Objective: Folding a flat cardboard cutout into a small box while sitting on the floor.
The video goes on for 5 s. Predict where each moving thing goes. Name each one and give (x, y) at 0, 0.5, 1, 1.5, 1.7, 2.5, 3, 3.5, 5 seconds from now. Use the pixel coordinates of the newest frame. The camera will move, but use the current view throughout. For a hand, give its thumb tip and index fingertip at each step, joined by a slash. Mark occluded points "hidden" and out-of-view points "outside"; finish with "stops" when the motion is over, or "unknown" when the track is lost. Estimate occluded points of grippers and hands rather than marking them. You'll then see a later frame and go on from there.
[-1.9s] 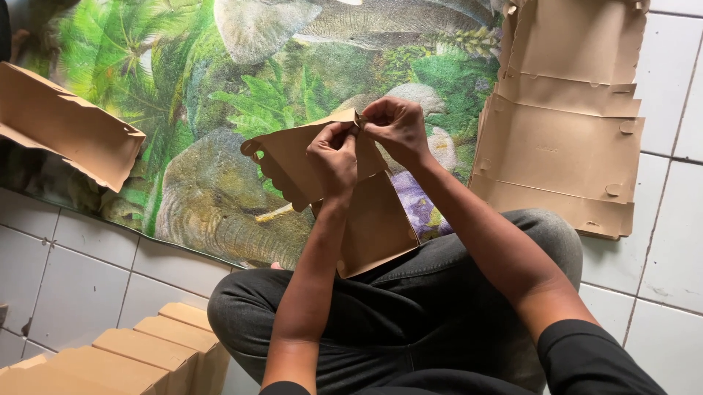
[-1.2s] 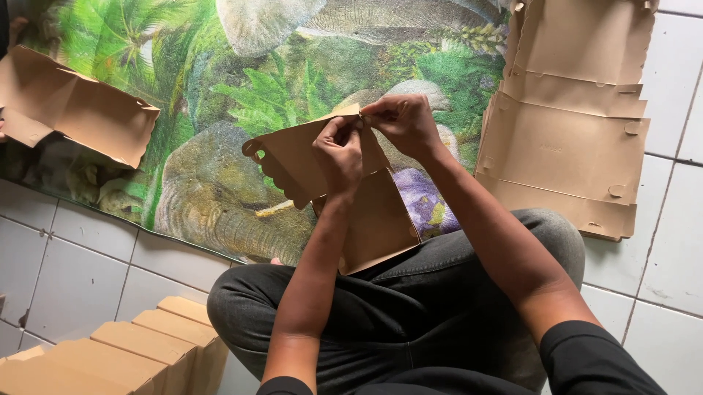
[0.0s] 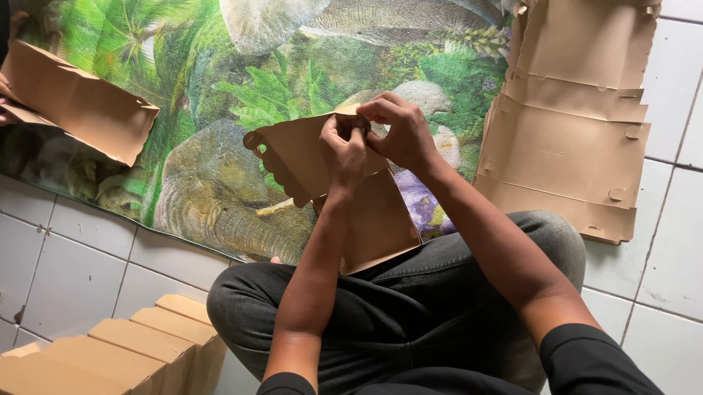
small brown cardboard box with scalloped lid: (351, 184) (352, 184) (350, 182) (348, 186) (346, 187) (344, 186) (341, 190) (329, 199) (330, 197)
left hand: (358, 126)/(363, 126) (362, 123)/(364, 122) (361, 122)/(363, 119) (367, 124)/(366, 119) (362, 121)/(360, 118) (271, 151)/(253, 125) (273, 155)/(269, 143) (266, 157)/(263, 154) (276, 153)/(267, 139)
right hand: (367, 131)/(358, 112) (373, 124)/(364, 114) (362, 127)/(360, 114) (378, 114)/(365, 105) (370, 114)/(361, 100) (373, 103)/(368, 91) (358, 112)/(368, 86) (250, 152)/(264, 145) (282, 155)/(288, 154)

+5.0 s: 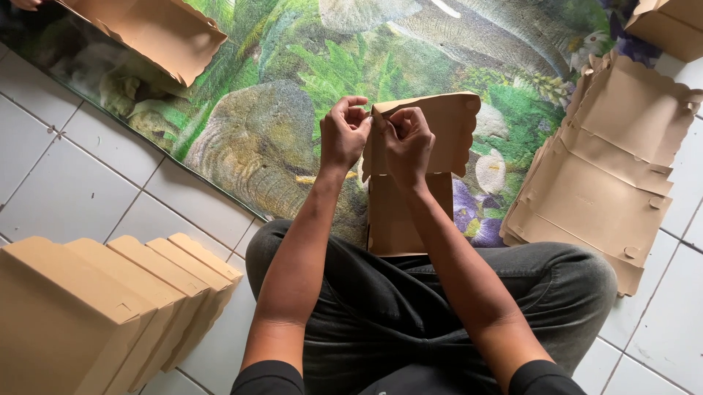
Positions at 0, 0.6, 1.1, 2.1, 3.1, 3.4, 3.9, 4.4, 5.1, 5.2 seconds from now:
small brown cardboard box with scalloped lid: (412, 174) (415, 174) (415, 173) (416, 175) (419, 175) (422, 174) (421, 176) (410, 161) (400, 164) (400, 167)
left hand: (371, 119)/(369, 103) (374, 120)/(373, 103) (371, 125)/(371, 106) (371, 129)/(375, 110) (369, 120)/(375, 107) (377, 121)/(378, 104) (369, 119)/(367, 110) (361, 104)/(360, 101) (352, 167)/(356, 138) (352, 163)/(346, 128)
right hand: (384, 120)/(393, 121) (383, 122)/(389, 117) (378, 121)/(383, 116) (372, 123)/(366, 116) (387, 128)/(380, 115) (461, 135)/(460, 128) (467, 121)/(477, 101) (467, 96)/(463, 82) (450, 166)/(453, 160) (449, 170)/(453, 162)

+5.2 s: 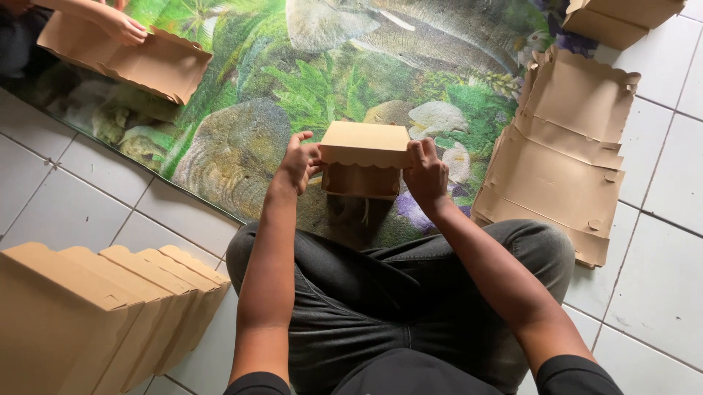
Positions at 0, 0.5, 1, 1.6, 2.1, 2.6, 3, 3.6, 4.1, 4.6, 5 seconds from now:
small brown cardboard box with scalloped lid: (364, 159) (361, 152) (356, 158) (364, 145) (363, 153) (365, 166) (372, 165) (377, 157) stops
left hand: (319, 159)/(312, 130) (337, 126)/(321, 118) (318, 135)/(319, 129) (317, 131)/(322, 135) (313, 146)/(311, 139) (333, 172)/(326, 186) (341, 177)/(327, 187) (346, 175)/(340, 182) stops
right hand: (409, 158)/(411, 150) (414, 153)/(411, 145) (413, 149)/(410, 141) (409, 107)/(411, 97) (413, 129)/(411, 122) (401, 197)/(414, 176) (404, 177)/(416, 180) (406, 174)/(421, 172) (408, 175)/(420, 173) (407, 177)/(419, 177) (405, 179)/(416, 178)

